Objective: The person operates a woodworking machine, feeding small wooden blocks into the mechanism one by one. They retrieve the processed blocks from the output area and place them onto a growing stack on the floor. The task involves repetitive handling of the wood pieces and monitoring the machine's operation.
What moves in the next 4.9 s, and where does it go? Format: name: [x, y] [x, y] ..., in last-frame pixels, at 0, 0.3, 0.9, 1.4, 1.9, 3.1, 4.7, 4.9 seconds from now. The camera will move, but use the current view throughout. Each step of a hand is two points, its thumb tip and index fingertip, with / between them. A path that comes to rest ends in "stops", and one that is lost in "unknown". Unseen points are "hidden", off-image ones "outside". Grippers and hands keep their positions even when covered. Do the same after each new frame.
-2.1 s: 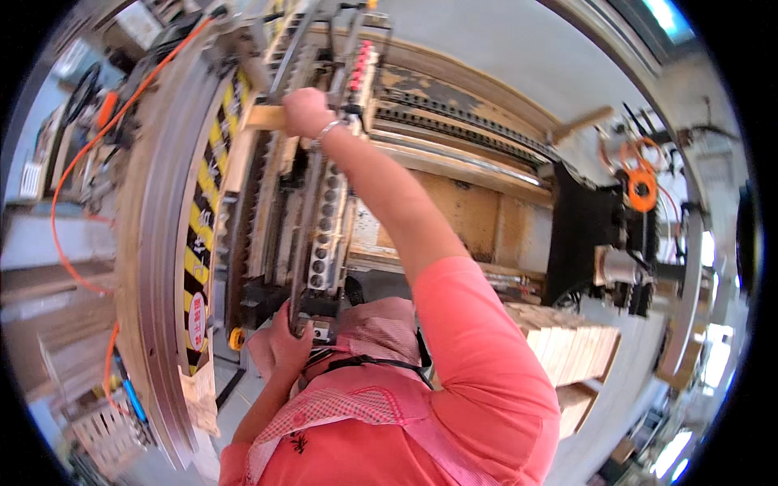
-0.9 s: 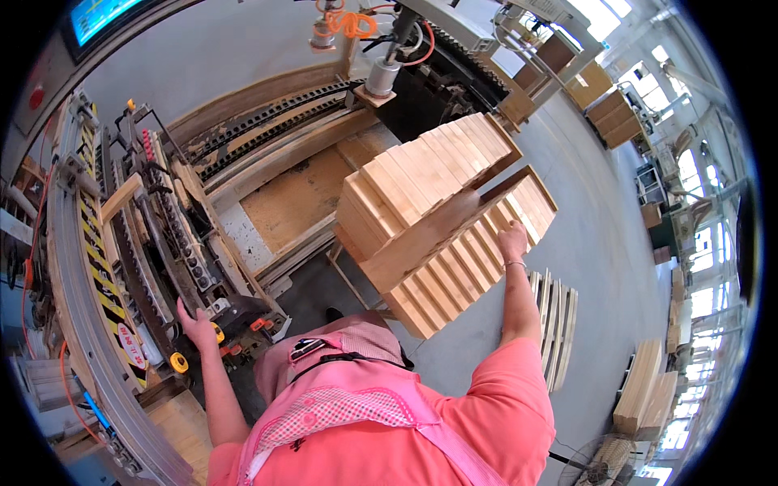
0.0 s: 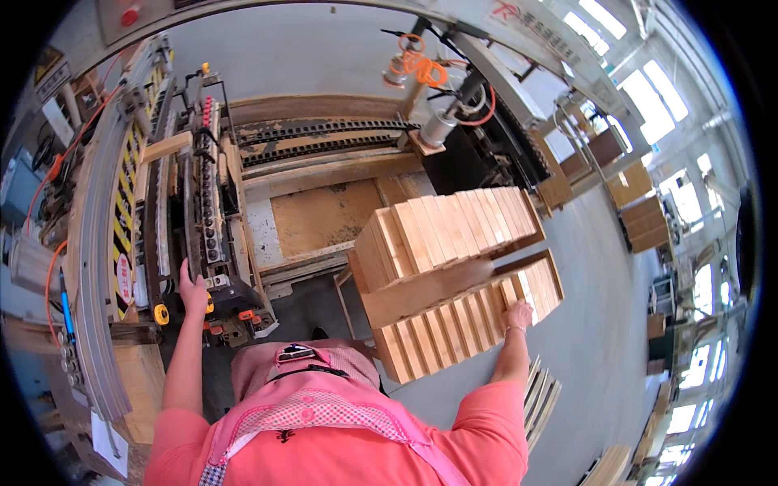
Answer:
small wooden block: [167, 147] [167, 147] [167, 147] [162, 150] [171, 149] [195, 265] stops
small wooden block: [509, 295] [522, 283] [258, 165] [169, 156] [175, 160] [165, 157] stops
left hand: [200, 277]/[188, 258] [205, 278]/[192, 260] [214, 281]/[198, 262] [214, 291]/[200, 272] [200, 253]/[179, 242] [219, 271]/[201, 259] stops
right hand: [511, 311]/[520, 305] [512, 303]/[523, 299] [273, 180]/[276, 163] [179, 158]/[182, 145] [196, 158]/[196, 146] [182, 161]/[183, 148] [173, 161]/[179, 150] [172, 161]/[177, 151]

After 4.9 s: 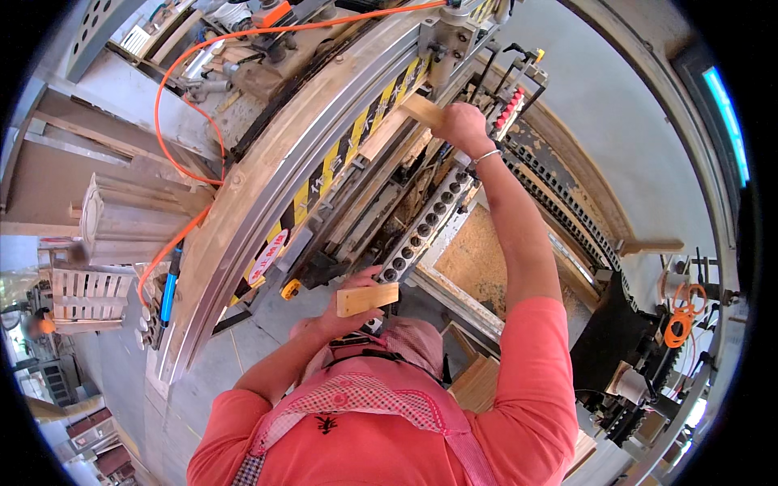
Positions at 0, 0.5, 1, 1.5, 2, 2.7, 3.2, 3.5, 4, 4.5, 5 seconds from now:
small wooden block: [367, 299] [367, 298] [369, 298] [368, 298] [370, 300] [371, 299] [283, 348] [214, 335] [220, 293] [224, 287] [209, 292]
small wooden block: [427, 113] [426, 112] [427, 112] [428, 114] [427, 112] [430, 111] [450, 113] [479, 130] stops
left hand: [381, 312]/[377, 288] [381, 313]/[378, 290] [382, 313]/[380, 289] [382, 314]/[379, 288] [384, 314]/[381, 289] [390, 313]/[385, 284] [307, 353]/[293, 328] [210, 337]/[212, 332] [214, 292]/[216, 290] [220, 291]/[224, 288] [211, 305]/[213, 301]
right hand: [437, 131]/[450, 124] [438, 131]/[451, 124] [437, 133]/[452, 123] [437, 133]/[452, 123] [437, 131]/[451, 123] [439, 129]/[454, 121] [453, 124]/[465, 103] [462, 182]/[476, 170] [498, 288]/[507, 281] [498, 325]/[503, 318] [485, 267]/[495, 265]

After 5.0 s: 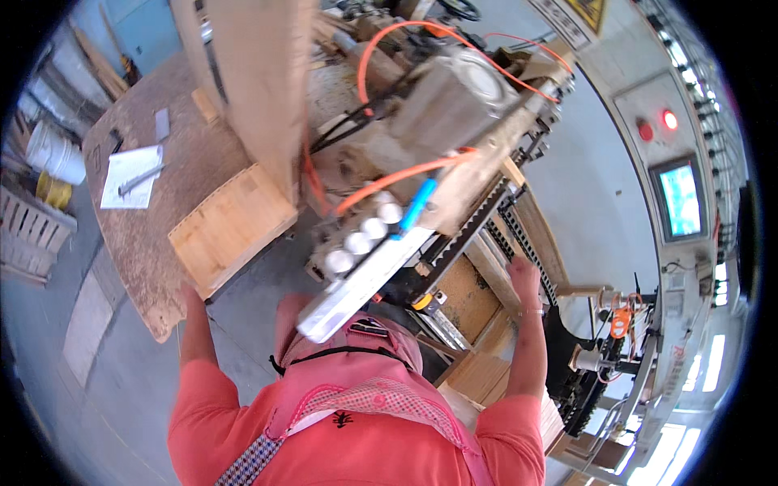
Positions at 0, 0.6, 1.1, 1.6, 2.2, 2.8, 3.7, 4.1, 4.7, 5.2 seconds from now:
small wooden block: [514, 173] [486, 154] [486, 151] [487, 150] [486, 148] [487, 151] [506, 159] stops
small wooden block: hidden hidden hidden hidden hidden hidden hidden [496, 475] [494, 474] [531, 450]
left hand: [186, 279]/[186, 275] [421, 284]/[421, 268] [429, 285]/[426, 263] [427, 287]/[425, 265] [427, 287]/[425, 266] [426, 285]/[424, 266] [417, 264]/[423, 242] [410, 248]/[420, 228] [411, 246]/[417, 227] [415, 262]/[422, 242]
right hand: [509, 266]/[515, 265] [493, 171]/[503, 164] [494, 169]/[500, 166] [492, 166]/[502, 164] [490, 165]/[499, 163] [491, 166]/[498, 163] [521, 385]/[528, 385] [487, 480]/[493, 484] [481, 484]/[487, 485] [514, 450]/[514, 456]

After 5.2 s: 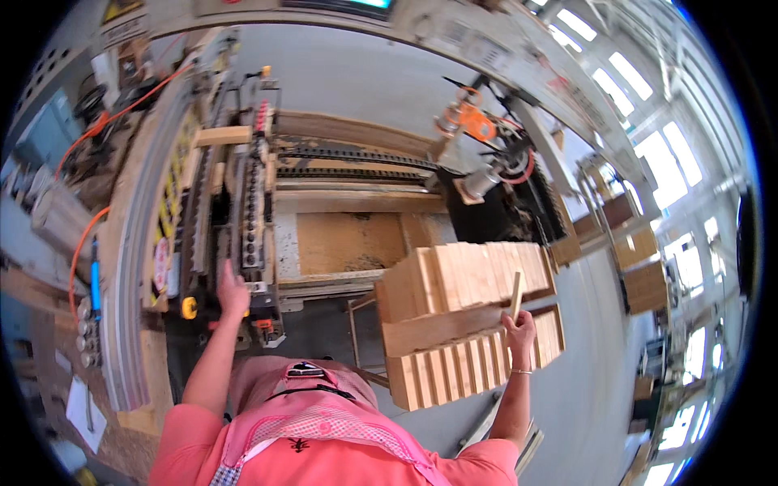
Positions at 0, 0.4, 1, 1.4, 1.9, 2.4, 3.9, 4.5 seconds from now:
small wooden block: [222, 136] [222, 136] [222, 136] [216, 139] [236, 179] [233, 256] [233, 261] [227, 275]
small wooden block: [517, 298] [287, 258] [237, 155] [219, 148] [240, 192] [226, 149] [213, 145] [215, 143]
left hand: [236, 277]/[226, 260] [248, 282]/[235, 262] [246, 290]/[234, 272] [246, 289]/[234, 274] [250, 241]/[233, 227] [247, 260]/[231, 250] [246, 266]/[230, 254] [218, 277]/[220, 268]
right hand: [501, 314]/[509, 317] [297, 259]/[291, 270] [252, 167]/[259, 158] [233, 149]/[237, 136] [268, 183]/[262, 172] [246, 155]/[248, 142] [220, 152]/[229, 141] [220, 150]/[230, 139]

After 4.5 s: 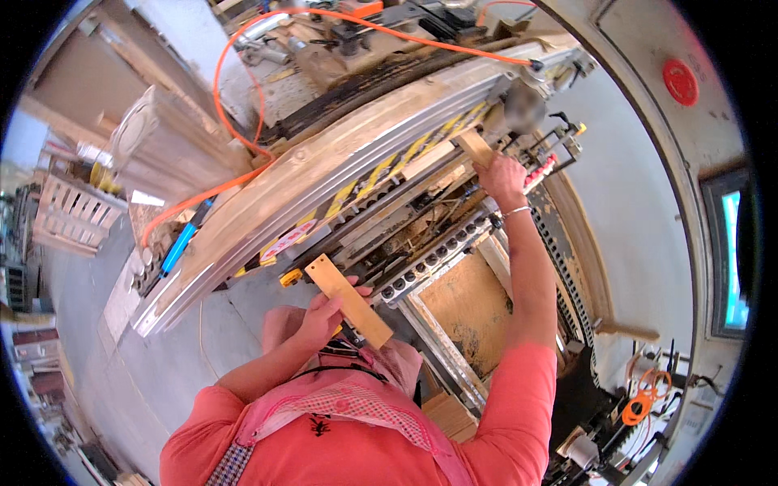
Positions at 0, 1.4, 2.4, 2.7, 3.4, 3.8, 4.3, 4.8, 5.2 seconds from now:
small wooden block: [349, 301] [313, 319] [218, 302] [185, 280] [208, 260] [196, 253] hidden hidden hidden
small wooden block: [478, 149] [476, 151] [480, 152] [481, 162] [484, 168] [486, 172] [486, 172] [486, 172] [487, 161]
left hand: [339, 295]/[354, 280] [296, 309]/[313, 298] [206, 303]/[209, 299] [177, 279]/[176, 275] [202, 257]/[203, 254] [195, 255]/[195, 252] [197, 297]/[195, 290] [289, 310]/[293, 298] [348, 312]/[353, 296]
right hand: [475, 166]/[494, 164] [475, 163]/[495, 162] [486, 158]/[503, 154] [494, 173]/[504, 160] [400, 323]/[397, 297] [363, 358]/[372, 327] [359, 395]/[395, 365] [500, 345]/[530, 315] [487, 193]/[504, 178]

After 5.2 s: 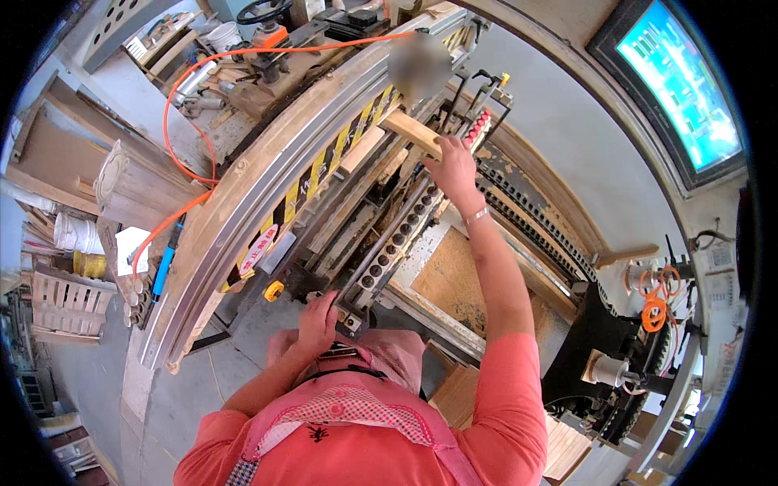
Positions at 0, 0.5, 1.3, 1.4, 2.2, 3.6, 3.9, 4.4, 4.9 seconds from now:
small wooden block: [415, 132] [405, 132] [401, 133] [401, 134] [400, 133] [397, 132] [398, 133] [425, 141] [425, 141]
left hand: [335, 310]/[335, 294] [334, 312]/[335, 295] [334, 313]/[335, 297] [334, 313]/[335, 297] [334, 313]/[335, 295] [333, 312]/[337, 293] [331, 312]/[332, 294] [334, 304]/[336, 281] [337, 288]/[340, 265]
right hand: [427, 162]/[437, 143] [420, 155]/[429, 144] [419, 154]/[427, 145] [418, 154]/[427, 145] [415, 153]/[424, 143] [415, 149]/[421, 142] [412, 149]/[418, 141] [410, 232]/[424, 221] [392, 434]/[398, 435]

